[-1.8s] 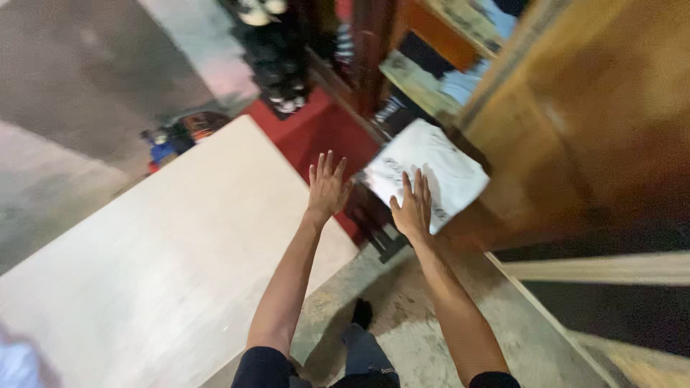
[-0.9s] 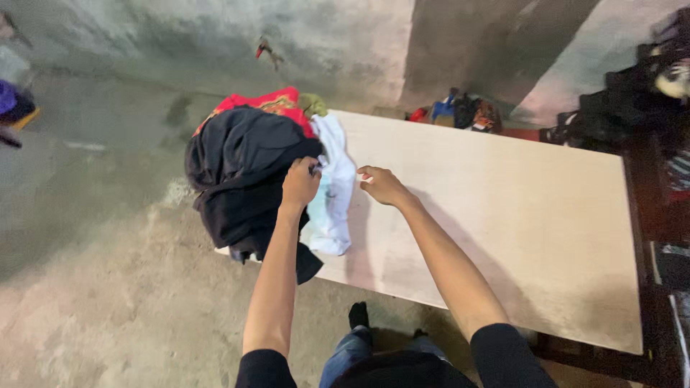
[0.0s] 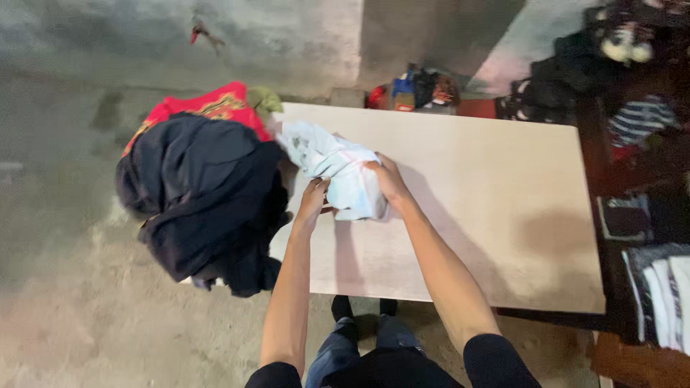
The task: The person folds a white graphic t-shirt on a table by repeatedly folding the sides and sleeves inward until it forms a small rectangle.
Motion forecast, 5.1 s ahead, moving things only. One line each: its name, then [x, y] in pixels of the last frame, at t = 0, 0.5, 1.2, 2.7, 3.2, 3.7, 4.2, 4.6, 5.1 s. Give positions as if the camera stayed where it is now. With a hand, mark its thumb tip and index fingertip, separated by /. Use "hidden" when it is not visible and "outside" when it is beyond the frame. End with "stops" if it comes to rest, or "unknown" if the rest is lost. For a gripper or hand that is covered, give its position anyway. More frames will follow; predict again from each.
white t-shirt with teal stripe and graphic: [340, 172] [527, 194] [683, 218] [467, 187] [483, 186] [502, 213] [509, 219] [501, 220] [506, 238]
left hand: [326, 180]/[330, 181] [423, 144]/[425, 139] [501, 114]/[495, 119] [386, 171]/[389, 160] [453, 181]/[450, 173] [425, 186]/[432, 185] [436, 195]/[432, 186] [448, 186]/[460, 182] [454, 212]/[440, 181]
right hand: [366, 164]/[360, 158] [503, 170]/[514, 174] [493, 188]/[490, 180] [475, 179]/[489, 171] [438, 193]/[429, 181] [476, 180]/[455, 174] [475, 186]/[462, 180] [425, 209]/[417, 209] [443, 204]/[439, 198]

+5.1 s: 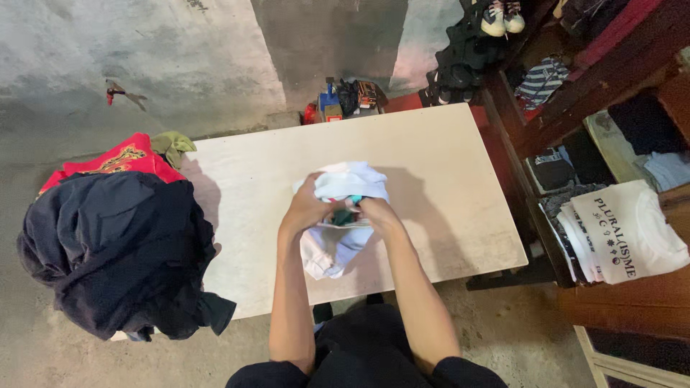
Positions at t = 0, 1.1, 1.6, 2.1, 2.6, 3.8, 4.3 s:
white t-shirt with teal stripe and graphic: [341, 216] [326, 205] [351, 204] [339, 205] [359, 192] [349, 205] [344, 192]
left hand: [344, 203]/[327, 178] [315, 172]/[313, 163] [355, 196]/[343, 165] [301, 178]/[290, 177] [321, 178]/[295, 176] [286, 202]/[288, 207] [317, 177]/[327, 172]
right hand: [353, 198]/[349, 194] [365, 170]/[363, 166] [345, 185]/[335, 183] [379, 163]/[375, 157] [369, 138]/[372, 128] [425, 148]/[433, 147] [328, 201]/[327, 170]

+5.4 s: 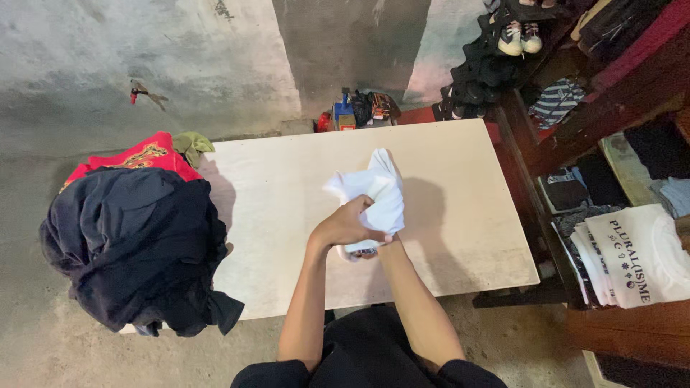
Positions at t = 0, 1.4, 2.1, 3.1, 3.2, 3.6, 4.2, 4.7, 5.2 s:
white t-shirt with teal stripe and graphic: [370, 200] [351, 203] [366, 171] [314, 176] [312, 177] [307, 190] [352, 166] [342, 182] [339, 196]
left hand: [386, 237]/[372, 207] [331, 182]/[329, 160] [328, 182]/[327, 175] [313, 158]/[251, 109] [308, 162]/[243, 116] [277, 165]/[211, 137] [280, 162]/[224, 137] [305, 160]/[295, 149] [317, 178]/[303, 136]
right hand: [367, 182]/[358, 174] [332, 171]/[338, 164] [374, 98]/[378, 80] [315, 208]/[313, 200] [314, 214]/[316, 203] [343, 173]/[339, 172] [451, 101]/[456, 91] [377, 147]/[380, 130] [338, 160]/[336, 153]

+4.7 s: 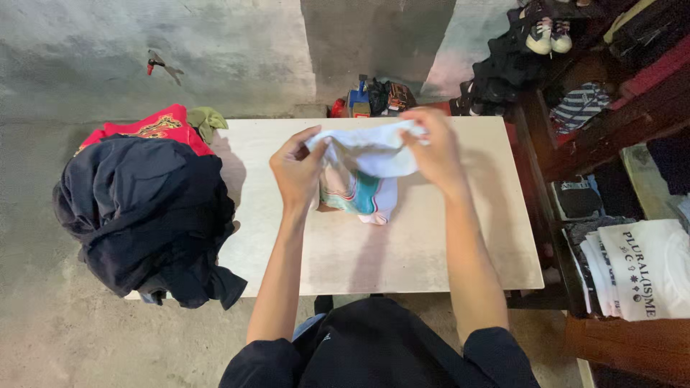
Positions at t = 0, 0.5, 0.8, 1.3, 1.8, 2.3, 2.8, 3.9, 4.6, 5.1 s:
white t-shirt with teal stripe and graphic: [361, 167] [357, 180] [354, 183] [361, 164] [363, 157] [333, 119] [371, 119] [363, 172] [366, 185] [347, 170]
left hand: [326, 141]/[317, 129] [336, 161]/[327, 116] [340, 159]/[334, 124] [286, 126]/[290, 117] [295, 140]/[301, 129] [256, 28]/[255, 22] [243, 28]/[240, 22] [363, 118]/[363, 115] [368, 148]/[372, 128] [347, 123]/[354, 119]
right hand: [401, 135]/[405, 117] [360, 144]/[358, 137] [359, 150]/[356, 147] [423, 123]/[422, 117] [433, 122]/[434, 121] [414, 148]/[414, 152] [487, 74]/[487, 72] [387, 166]/[386, 148] [365, 140]/[371, 122] [386, 178]/[390, 168]

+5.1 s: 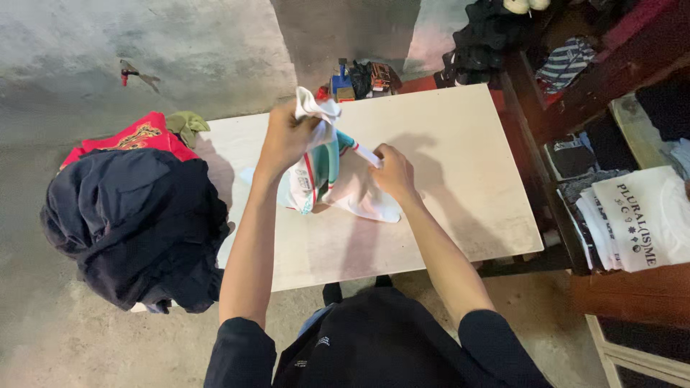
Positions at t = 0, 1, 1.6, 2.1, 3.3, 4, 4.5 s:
white t-shirt with teal stripe and graphic: [329, 167] [311, 149] [299, 143] [282, 131] [324, 190] [332, 182] [310, 46]
left hand: [319, 120]/[327, 115] [217, 113]/[221, 107] [171, 100]/[168, 100] [94, 67]/[90, 59] [288, 203]/[279, 172] [285, 173]/[284, 167] [223, 61]/[205, 32]
right hand: [370, 170]/[374, 160] [452, 89]/[455, 81] [440, 80]/[445, 81] [450, 61]/[447, 56] [387, 179]/[390, 173] [376, 166]/[380, 161] [419, 55]/[420, 49]

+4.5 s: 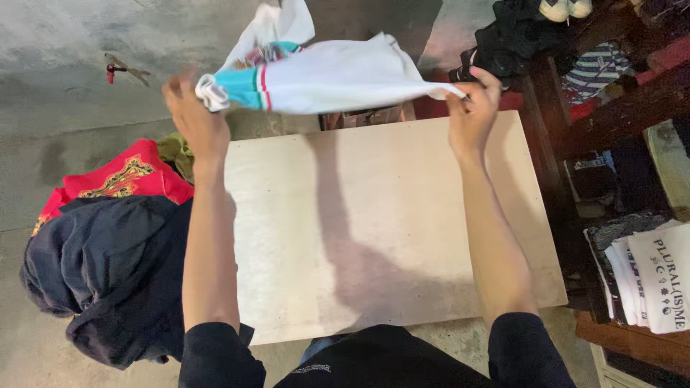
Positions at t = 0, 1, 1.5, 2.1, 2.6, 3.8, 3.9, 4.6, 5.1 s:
white t-shirt with teal stripe and graphic: [318, 73] [323, 173] [327, 114] [341, 178] [338, 202] [348, 214] [350, 217] [350, 217] [344, 215]
left hand: [214, 95]/[190, 64] [248, 231]/[238, 226] [196, 125]/[197, 112] [241, 231]/[240, 230] [259, 287]/[260, 279] [275, 291]/[272, 276] [289, 278]/[285, 265] [440, 182]/[424, 182] [436, 190]/[431, 192]
right hand: [449, 95]/[451, 89] [452, 204]/[452, 198] [492, 108]/[504, 105] [483, 201]/[489, 204] [471, 238]/[478, 243] [478, 271]/[475, 268] [479, 264]/[478, 261] [455, 173]/[452, 170] [420, 138]/[420, 143]

